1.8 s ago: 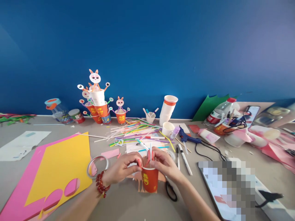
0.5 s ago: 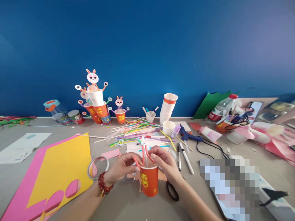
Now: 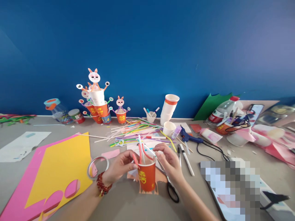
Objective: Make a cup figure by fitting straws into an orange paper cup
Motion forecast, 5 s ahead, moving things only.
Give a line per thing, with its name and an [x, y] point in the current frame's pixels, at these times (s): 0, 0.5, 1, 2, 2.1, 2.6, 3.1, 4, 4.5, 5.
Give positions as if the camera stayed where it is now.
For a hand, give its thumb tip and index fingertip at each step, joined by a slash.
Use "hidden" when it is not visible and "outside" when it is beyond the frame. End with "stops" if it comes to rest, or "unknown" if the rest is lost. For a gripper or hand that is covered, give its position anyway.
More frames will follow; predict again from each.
orange paper cup with pink and white straws: [147, 176] [146, 168] [146, 170] [146, 166] [145, 165] [141, 161] [141, 157] [141, 156] stops
blue hot glue gun: [186, 136] [186, 136] [185, 135] [219, 122] [214, 129] [166, 169] [161, 169] [161, 171] stops
left hand: [138, 166]/[135, 164] [136, 163]/[133, 161] [137, 164]/[135, 162] [138, 163]/[136, 161] [137, 162]/[135, 158] stops
right hand: [157, 151]/[155, 152] [175, 138]/[173, 137] [190, 138]/[186, 131] [206, 124]/[202, 124] [200, 132]/[197, 131] [166, 174]/[163, 170] [163, 176]/[160, 170] [163, 176]/[165, 174] stops

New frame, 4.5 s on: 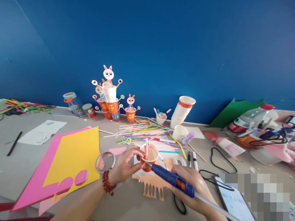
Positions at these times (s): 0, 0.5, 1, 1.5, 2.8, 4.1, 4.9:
orange paper cup with pink and white straws: [148, 158] [148, 158] [148, 158] [148, 162] [148, 187] [152, 191] [150, 186]
blue hot glue gun: [171, 180] [170, 180] [175, 180] [203, 166] [185, 161] [182, 160] [180, 163]
left hand: [144, 163]/[144, 158] [143, 162]/[144, 158] [143, 163]/[142, 158] [142, 162]/[140, 157] [136, 165]/[137, 159] [142, 175]/[141, 165] [136, 170]/[136, 161]
right hand: [173, 183]/[173, 180] [171, 182]/[174, 181] [174, 184]/[176, 181] [187, 164]/[183, 164] [169, 173]/[172, 165] [168, 160]/[164, 156] [165, 172]/[164, 158]

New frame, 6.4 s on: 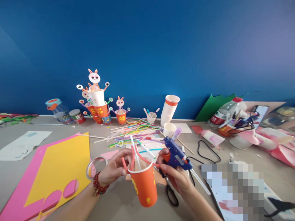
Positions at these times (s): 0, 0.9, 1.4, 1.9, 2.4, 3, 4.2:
orange paper cup with pink and white straws: [144, 183] [145, 180] [145, 178] [143, 175] [145, 170] stops
blue hot glue gun: [176, 154] [174, 152] [169, 152] [176, 158] [175, 163] [179, 153] [186, 132]
left hand: [126, 174]/[132, 153] [129, 172]/[134, 155] [131, 172]/[134, 154] [135, 170]/[134, 160] [137, 172]/[135, 168] [136, 170]/[136, 167] [136, 167]/[134, 166]
right hand: [162, 163]/[163, 155] [160, 160]/[161, 152] [158, 158]/[157, 153] [160, 159]/[161, 156] [158, 163]/[158, 161] [164, 154]/[165, 150] [189, 134]/[191, 130]

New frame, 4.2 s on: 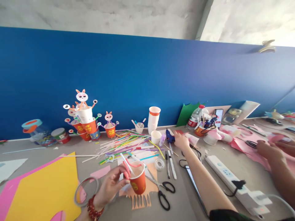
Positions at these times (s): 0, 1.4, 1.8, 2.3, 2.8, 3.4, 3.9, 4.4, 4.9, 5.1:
orange paper cup with pink and white straws: [137, 179] [139, 195] [138, 197] [139, 200] [135, 202] [128, 198] [130, 199] [129, 201] [130, 200] [128, 202]
left hand: [128, 179]/[127, 178] [127, 188]/[126, 181] [127, 188]/[128, 182] [128, 189]/[128, 183] [122, 189]/[123, 184] [112, 182]/[113, 180] [112, 186]/[114, 183] [113, 186]/[113, 183] [113, 188]/[114, 184] [111, 189]/[113, 185]
right hand: [173, 138]/[174, 135] [145, 165]/[140, 166] [140, 172]/[136, 174] [139, 173]/[135, 176] [146, 186]/[140, 175] [140, 181]/[141, 182] [146, 179]/[144, 181] [147, 183]/[149, 188] [145, 178]/[147, 172] [144, 182]/[145, 180]

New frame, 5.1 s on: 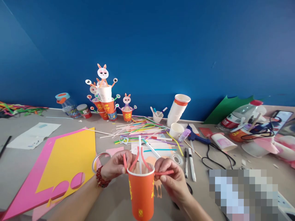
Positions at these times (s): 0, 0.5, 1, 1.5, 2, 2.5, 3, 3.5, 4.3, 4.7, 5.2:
orange paper cup with pink and white straws: [142, 192] [142, 192] [142, 195] [144, 198] [145, 199] [145, 201] [143, 201] [143, 200] [147, 195] stops
left hand: [125, 173]/[126, 168] [124, 172]/[126, 168] [124, 175]/[125, 170] [127, 180]/[129, 173] [127, 181]/[129, 173] [128, 182]/[129, 173] [128, 180]/[129, 172] [129, 178]/[130, 172] [133, 174]/[134, 171] [131, 176]/[134, 174] [133, 177]/[134, 175]
right hand: [162, 177]/[162, 174] [164, 179]/[167, 176] [165, 177]/[164, 174] [163, 176]/[159, 170] [161, 174]/[156, 173] [161, 174]/[158, 166] [159, 176]/[156, 161] [160, 177]/[157, 163] [162, 168]/[157, 153] stops

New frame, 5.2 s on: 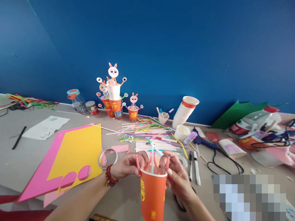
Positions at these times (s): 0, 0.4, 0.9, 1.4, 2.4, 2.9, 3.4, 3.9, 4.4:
orange paper cup with pink and white straws: [153, 194] [152, 194] [150, 190] [152, 171] [158, 162] [157, 163] [157, 163] [155, 165] [158, 167]
left hand: [140, 174]/[139, 172] [138, 174]/[139, 172] [137, 164]/[144, 161] [155, 174]/[158, 163] [158, 169]/[160, 170] [158, 170]/[160, 171] [156, 169]/[160, 173] [158, 171]/[158, 174] [159, 174]/[158, 179]
right hand: [167, 168]/[163, 153] [168, 170]/[163, 153] [166, 169]/[164, 153] [164, 166]/[167, 151] [161, 169]/[166, 161] [159, 177]/[166, 164] [161, 174]/[160, 167] [184, 175]/[181, 171] [198, 139]/[199, 135]

